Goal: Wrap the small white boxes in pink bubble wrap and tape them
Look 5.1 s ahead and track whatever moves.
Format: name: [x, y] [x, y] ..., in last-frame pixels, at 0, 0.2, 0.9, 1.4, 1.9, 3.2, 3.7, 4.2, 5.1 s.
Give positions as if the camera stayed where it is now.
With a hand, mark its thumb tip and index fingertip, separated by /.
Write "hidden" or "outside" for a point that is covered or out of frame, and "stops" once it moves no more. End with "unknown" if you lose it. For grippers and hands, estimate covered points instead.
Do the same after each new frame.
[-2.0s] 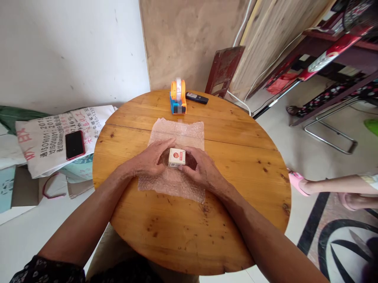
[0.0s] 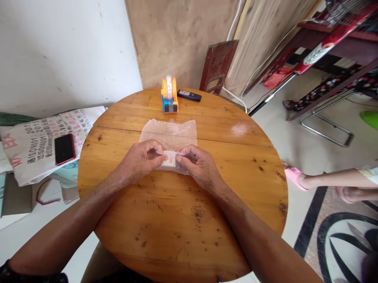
small white box with red print: [169, 160] [169, 167] [165, 168] [167, 169] [167, 170] [161, 170] [164, 167] [167, 168] [172, 169]
pink bubble wrap sheet: [169, 144] [168, 149] [162, 148] [166, 151] [168, 148] [159, 151] [170, 150] [175, 150] [181, 156]
left hand: [167, 157]/[161, 157] [166, 164]/[160, 164] [164, 165]/[165, 162] [163, 165]/[166, 161] [165, 166]/[169, 162] [145, 164]/[136, 150] [163, 166]/[158, 163] [167, 174]/[169, 169] [166, 169]/[168, 168]
right hand: [177, 158]/[179, 157] [177, 164]/[181, 166] [174, 174]/[167, 172] [178, 165]/[184, 164] [181, 165]/[171, 161] [167, 174]/[158, 166] [165, 175]/[156, 165] [170, 176]/[166, 163] [192, 168]/[197, 153]

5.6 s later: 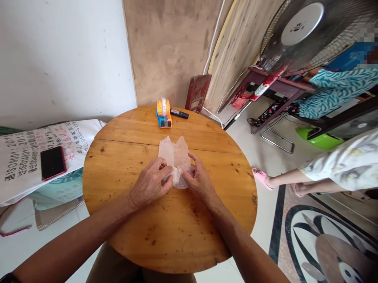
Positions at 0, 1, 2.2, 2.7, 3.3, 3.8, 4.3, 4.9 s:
pink bubble wrap sheet: [175, 161] [172, 163] [172, 164] [172, 161] [174, 161] [175, 163] [172, 179] [171, 181]
left hand: [170, 175]/[172, 174] [168, 179]/[174, 169] [173, 177]/[174, 176] [173, 177]/[181, 173] [172, 177]/[179, 172] [171, 177]/[173, 170] [169, 177]/[172, 165] [168, 185]/[173, 175]
right hand: [183, 172]/[187, 153] [181, 180]/[178, 161] [173, 157]/[178, 142] [170, 149]/[172, 150] [172, 137]/[178, 146] [179, 141]/[184, 152] [181, 176]/[173, 182] [175, 193]/[165, 190]

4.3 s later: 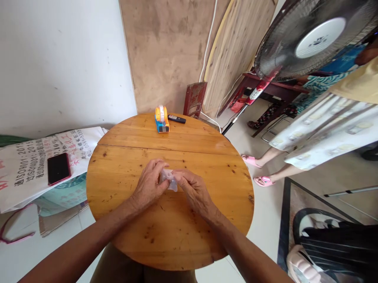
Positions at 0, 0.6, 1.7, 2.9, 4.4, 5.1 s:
pink bubble wrap sheet: [169, 178] [168, 181] [167, 170] [167, 171] [169, 174] [165, 173]
left hand: [167, 177]/[169, 166] [166, 185]/[170, 176] [164, 170]/[159, 156] [166, 161]/[168, 163] [169, 173]/[170, 167] [166, 165]/[170, 166]
right hand: [176, 175]/[170, 181] [171, 192]/[162, 189] [171, 179]/[175, 165] [168, 173]/[163, 166] [173, 161]/[173, 151] [174, 171]/[166, 166]

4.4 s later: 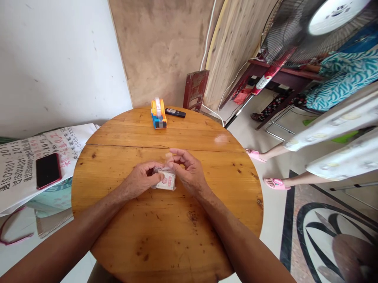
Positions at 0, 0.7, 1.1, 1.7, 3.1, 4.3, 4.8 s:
small white box with red print: [166, 181] [162, 177] [165, 175] [164, 173] [161, 175] [163, 175] [165, 176]
left hand: [165, 177]/[167, 169] [162, 168]/[167, 168] [161, 168]/[167, 166] [161, 166]/[166, 166] [159, 168]/[161, 161] [158, 167]/[160, 160] [160, 170]/[162, 161]
right hand: [169, 163]/[169, 151] [171, 174]/[161, 169] [178, 174]/[166, 165] [168, 180]/[166, 157] [167, 176]/[164, 178] [167, 189]/[167, 156] [168, 188]/[163, 163]

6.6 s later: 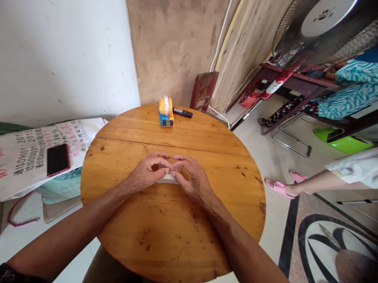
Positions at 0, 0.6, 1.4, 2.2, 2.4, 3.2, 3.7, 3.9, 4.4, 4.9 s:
small white box with red print: [169, 174] [169, 172] [168, 171] [171, 173] [169, 171] [172, 177] [171, 186] [168, 195] [172, 184] [172, 184]
pink bubble wrap sheet: [169, 174] [168, 173] [167, 172] [169, 173] [168, 172] [173, 173] [174, 171] [174, 177] [172, 177] [177, 170]
left hand: [170, 169]/[171, 170] [169, 172]/[171, 157] [171, 171]/[172, 159] [171, 171]/[171, 160] [170, 171]/[170, 158] [172, 185]/[170, 148] [173, 175]/[168, 143] [170, 171]/[172, 154] [165, 172]/[172, 152] [161, 162]/[165, 146]
right hand: [173, 170]/[172, 168] [174, 170]/[171, 174] [176, 169]/[174, 170] [177, 178]/[174, 167] [175, 172]/[173, 172] [185, 155]/[184, 159] [182, 133]/[183, 136] [182, 129]/[183, 133] [171, 156]/[180, 160] [194, 146]/[195, 155]

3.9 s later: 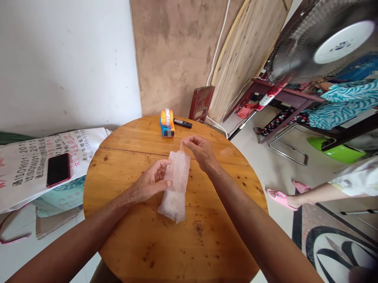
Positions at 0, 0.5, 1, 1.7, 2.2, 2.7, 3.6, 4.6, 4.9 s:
small white box with red print: [172, 207] [175, 195] [175, 195] [175, 195] [175, 195] [175, 195] [175, 195] [179, 189] [208, 174]
pink bubble wrap sheet: [175, 187] [173, 187] [179, 181] [178, 179] [175, 180] [172, 174] [169, 184] stops
left hand: [173, 182]/[174, 165] [168, 183]/[174, 163] [163, 172]/[167, 157] [163, 168]/[162, 164] [163, 165]/[157, 166] [156, 157]/[149, 158] [154, 243]/[171, 236] [175, 206]/[175, 165] [175, 209]/[175, 169]
right hand: [183, 141]/[184, 144] [173, 166]/[182, 170] [195, 157]/[196, 166] [186, 166]/[182, 169] [189, 161]/[185, 166] [193, 158]/[195, 163] [194, 160]/[193, 160] [178, 189]/[173, 172] [204, 178]/[204, 164]

